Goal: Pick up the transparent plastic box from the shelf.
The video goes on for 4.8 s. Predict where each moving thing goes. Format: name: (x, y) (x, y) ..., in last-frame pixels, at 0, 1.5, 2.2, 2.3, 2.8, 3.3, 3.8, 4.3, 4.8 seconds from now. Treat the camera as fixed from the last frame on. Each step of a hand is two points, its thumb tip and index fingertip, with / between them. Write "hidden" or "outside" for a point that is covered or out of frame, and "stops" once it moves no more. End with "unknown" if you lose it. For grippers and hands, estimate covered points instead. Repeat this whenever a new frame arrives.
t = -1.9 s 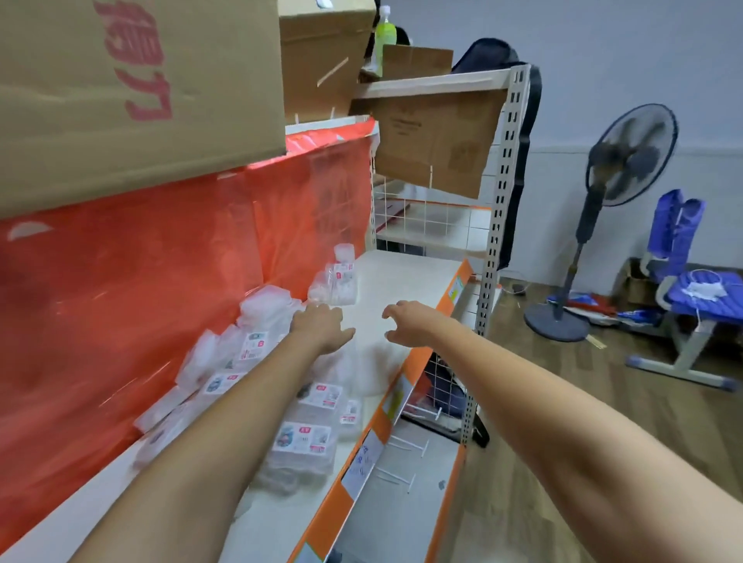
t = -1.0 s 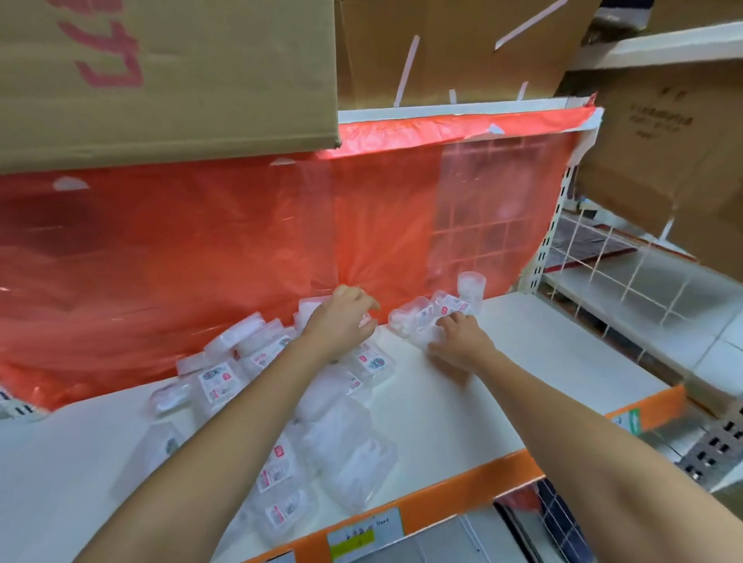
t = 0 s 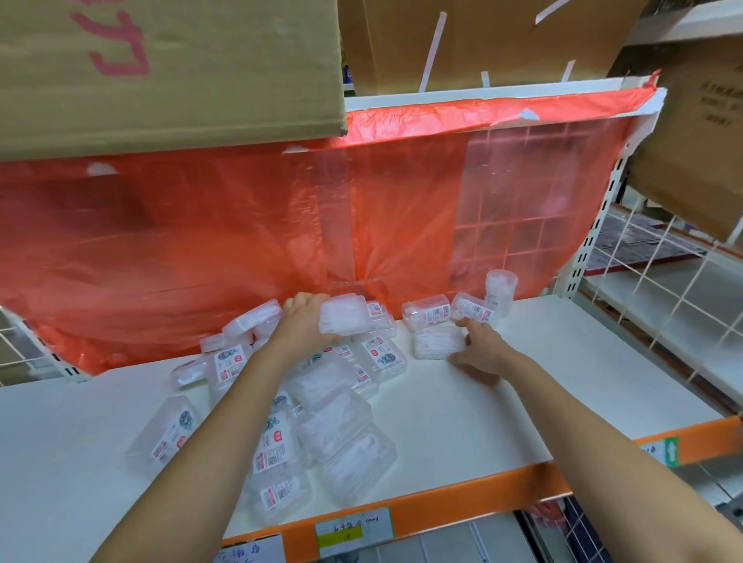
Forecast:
transparent plastic box with label: (440, 341) (446, 354) (436, 379) (439, 379) (448, 367) (451, 359) (437, 352) (438, 351) (449, 353)
transparent plastic box with label: hidden (364, 359) (369, 386) (370, 384) (367, 372) (366, 357) (367, 361) (368, 355) (385, 353)
left hand: (345, 336)/(328, 292) (356, 363)/(351, 360) (346, 356)/(356, 354) (357, 360)/(357, 355) (378, 413)/(357, 353) (363, 385)/(345, 350) (352, 352)/(352, 328) (386, 380)/(356, 322) (391, 386)/(379, 338)
right hand: (449, 360)/(458, 324) (467, 356)/(456, 346) (459, 348)/(448, 344) (460, 350)/(452, 337) (450, 407)/(454, 336) (449, 395)/(466, 325) (450, 356)/(434, 333) (455, 352)/(434, 343) (469, 340)/(454, 333)

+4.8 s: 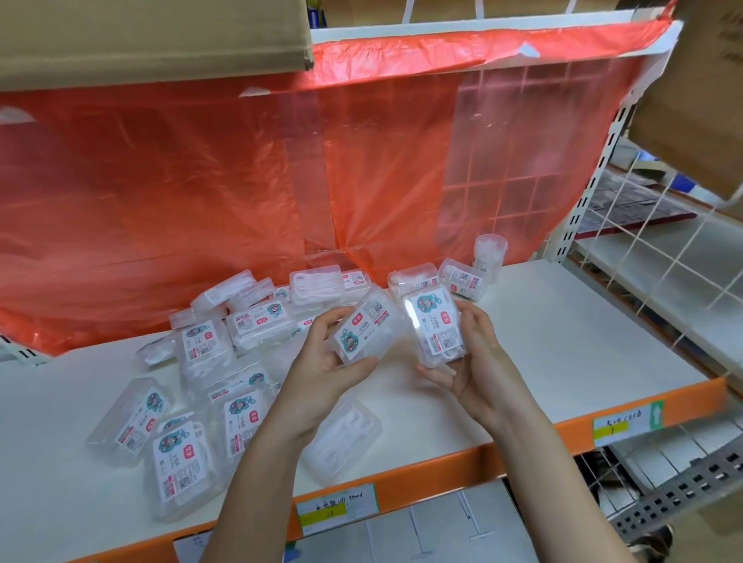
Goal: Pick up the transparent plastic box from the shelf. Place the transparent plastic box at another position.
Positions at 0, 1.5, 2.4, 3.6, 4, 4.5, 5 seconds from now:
transparent plastic box with label: (435, 325) (21, 451) outside outside outside outside outside
transparent plastic box with label: (367, 326) outside hidden hidden outside outside outside
left hand: (374, 361)/(360, 310) outside unknown
right hand: (457, 310)/(441, 303) (77, 476)/(14, 405) outside outside outside outside outside

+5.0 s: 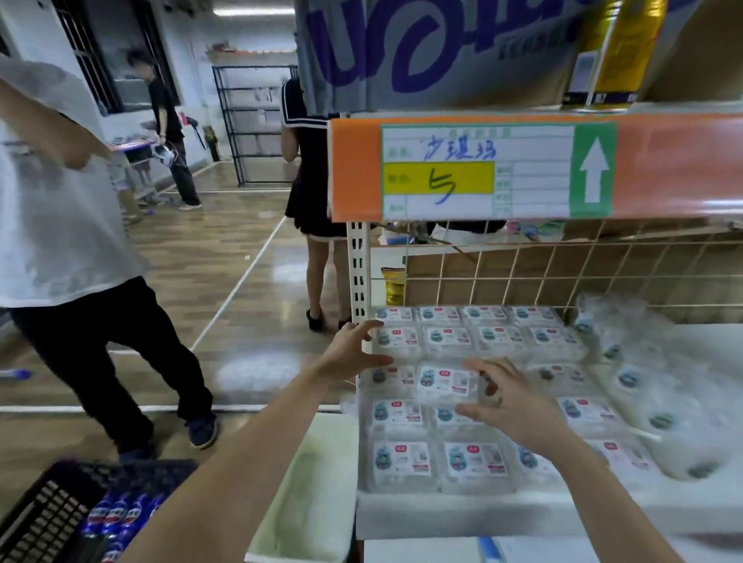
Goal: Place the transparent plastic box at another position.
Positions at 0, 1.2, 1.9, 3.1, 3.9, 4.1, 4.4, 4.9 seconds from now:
transparent plastic box with label: (447, 382) (395, 371) hidden hidden hidden hidden hidden hidden
left hand: (390, 360)/(382, 322) (351, 363)/(352, 346) (486, 342)/(482, 316) outside outside outside outside outside
right hand: (453, 402)/(459, 360) (405, 385)/(413, 347) (521, 355)/(520, 319) outside outside outside outside outside

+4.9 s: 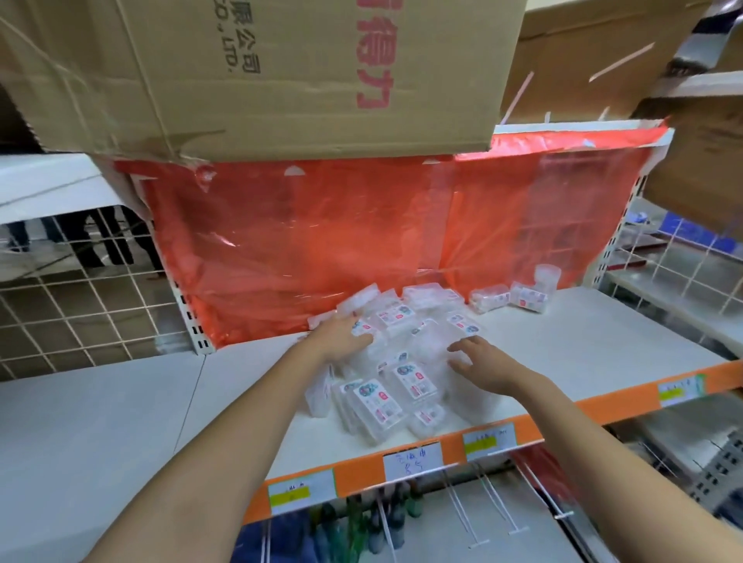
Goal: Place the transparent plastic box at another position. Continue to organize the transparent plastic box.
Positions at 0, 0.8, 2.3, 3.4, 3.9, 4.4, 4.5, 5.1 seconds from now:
transparent plastic box with label: (360, 333) (371, 342) (149, 378) outside outside outside outside outside
transparent plastic box with label: (450, 369) (456, 354) (239, 355) outside outside outside outside outside
left hand: (369, 336)/(360, 312) (373, 359)/(362, 322) (163, 406)/(141, 359) unknown
right hand: (449, 359)/(448, 345) (464, 366)/(460, 352) (249, 378)/(248, 341) outside outside outside outside outside

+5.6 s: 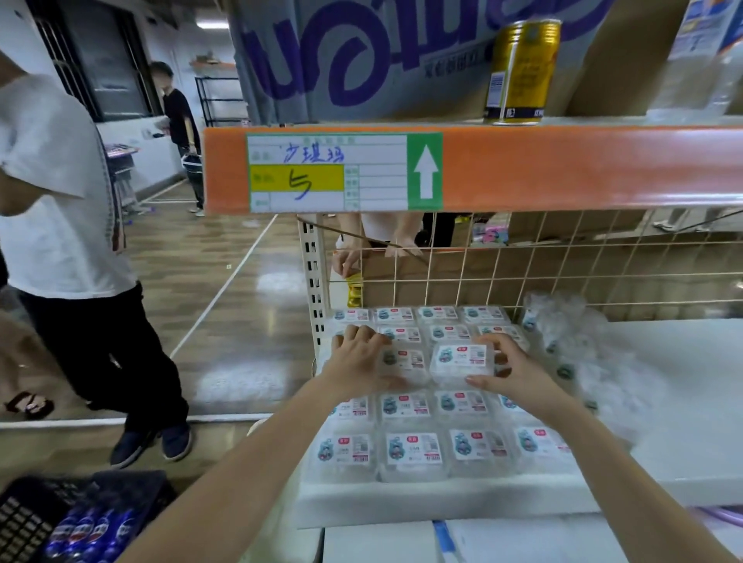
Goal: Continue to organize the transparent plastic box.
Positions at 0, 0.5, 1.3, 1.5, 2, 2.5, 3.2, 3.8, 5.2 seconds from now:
left hand: (409, 378)/(389, 336) (397, 375)/(394, 343) (395, 373)/(391, 347) (401, 361)/(392, 349) (525, 337)/(514, 321) outside outside outside outside
right hand: (464, 376)/(472, 340) (464, 374)/(473, 338) (460, 375)/(469, 340) (461, 372)/(472, 337) (545, 341)/(545, 324) outside outside outside outside

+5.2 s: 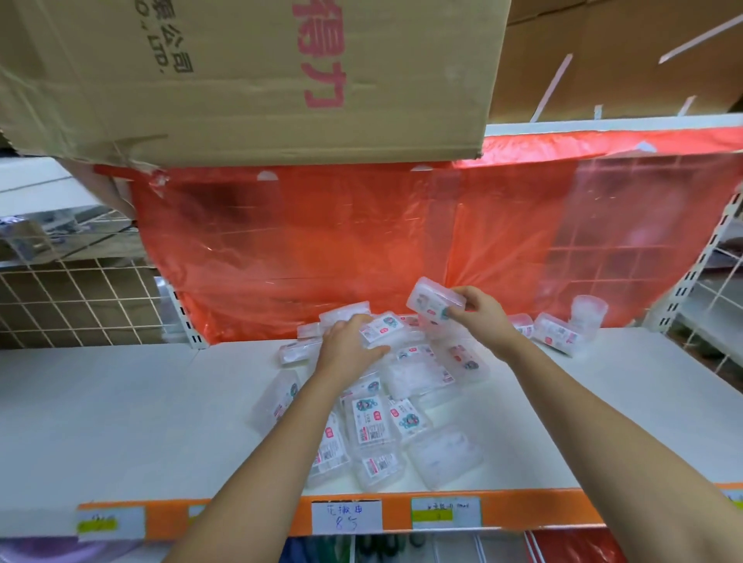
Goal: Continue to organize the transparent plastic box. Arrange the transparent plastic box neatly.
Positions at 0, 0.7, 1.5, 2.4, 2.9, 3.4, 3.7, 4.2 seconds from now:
transparent plastic box with label: (382, 330) (394, 353) (390, 381) (388, 374) (326, 366) (114, 401) outside outside
transparent plastic box with label: (435, 301) (461, 356) (471, 387) (451, 383) (403, 365) (214, 376) (26, 426) outside
left hand: (386, 345)/(370, 314) (399, 384)/(378, 334) (383, 365)/(386, 350) (400, 387)/(376, 364) (329, 399)/(306, 351) (97, 437)/(89, 374) outside outside
right hand: (448, 310)/(444, 294) (476, 344)/(464, 341) (474, 363)/(457, 362) (444, 400)/(455, 362) (406, 398)/(415, 349) (236, 401)/(226, 350) (39, 452)/(35, 393) outside

